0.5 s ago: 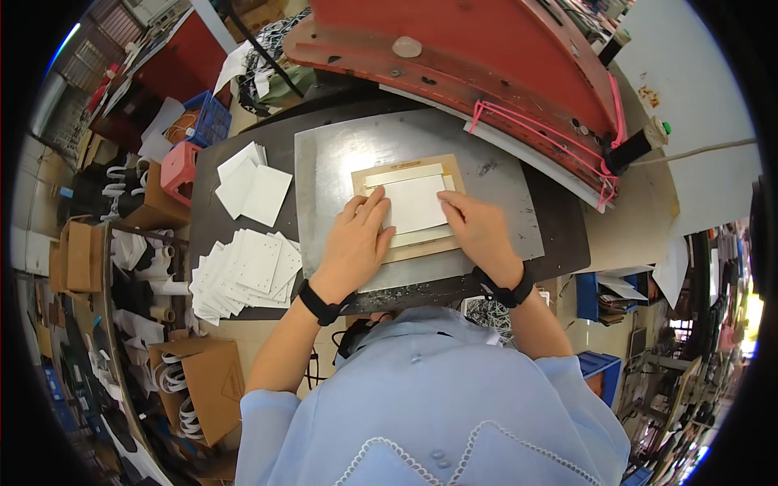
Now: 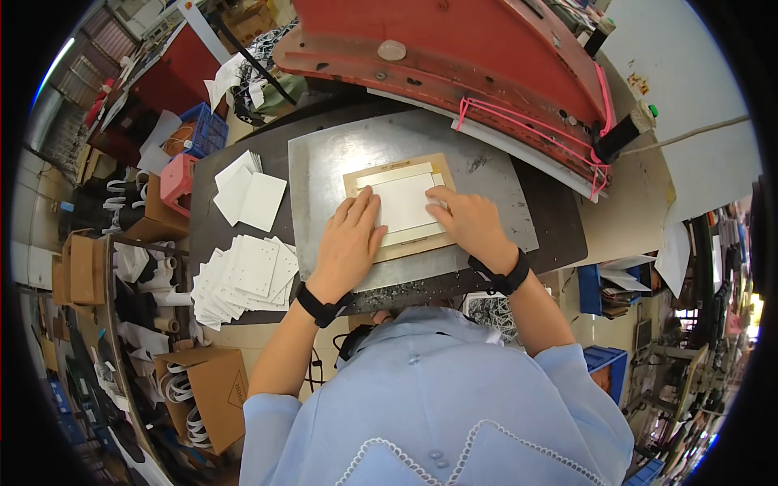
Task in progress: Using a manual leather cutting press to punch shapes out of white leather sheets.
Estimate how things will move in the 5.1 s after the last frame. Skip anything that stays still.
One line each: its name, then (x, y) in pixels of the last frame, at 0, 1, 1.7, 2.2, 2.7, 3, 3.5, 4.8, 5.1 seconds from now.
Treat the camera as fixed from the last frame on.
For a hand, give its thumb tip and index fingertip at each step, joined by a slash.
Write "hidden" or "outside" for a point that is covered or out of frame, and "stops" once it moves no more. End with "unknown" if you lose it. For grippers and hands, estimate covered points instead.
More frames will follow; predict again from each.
white leather sheet: (405, 203) (404, 205) (404, 205) (404, 205) (404, 205) (404, 205) (404, 205) (391, 265) (393, 282)
red swing arm of the cutting press: (480, 55) (482, 73) (437, 126) (405, 143) (415, 134) (455, 118) (492, 98) (483, 77) (483, 77)
left hand: (380, 229)/(373, 197) (419, 307)/(422, 294) (335, 348)/(389, 259) (258, 320)/(286, 288) (243, 353)/(316, 302) (495, 355)/(473, 230) (381, 253)/(379, 221) (390, 247)/(388, 228) (389, 253)/(393, 229)
right hand: (433, 209)/(431, 193) (593, 174)/(615, 147) (658, 141)/(635, 115) (617, 170)/(599, 165) (632, 151)/(612, 141) (663, 129)/(651, 114) (606, 189)/(608, 155) (434, 239)/(420, 228) (436, 249)/(423, 239)

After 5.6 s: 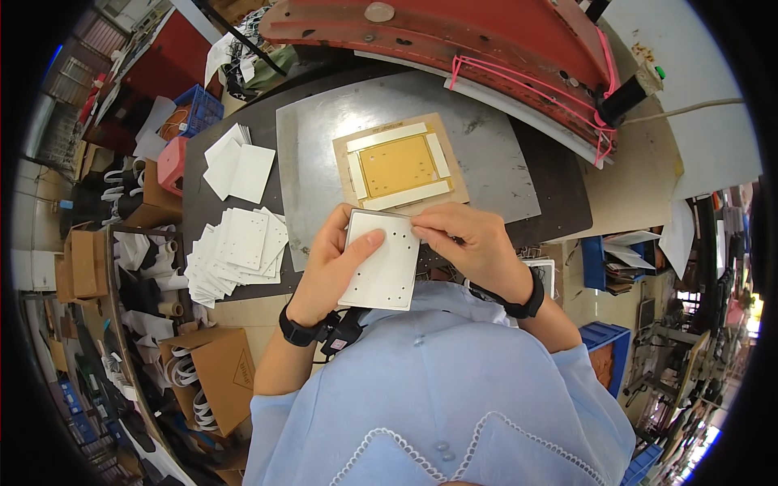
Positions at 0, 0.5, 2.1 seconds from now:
white leather sheet: (381, 260) (388, 262) (362, 203)
left hand: (381, 237)/(379, 210) (396, 246)/(382, 211) (312, 177)/(331, 180)
right hand: (424, 233)/(418, 222) (436, 223)/(422, 219) (404, 242)/(396, 224)

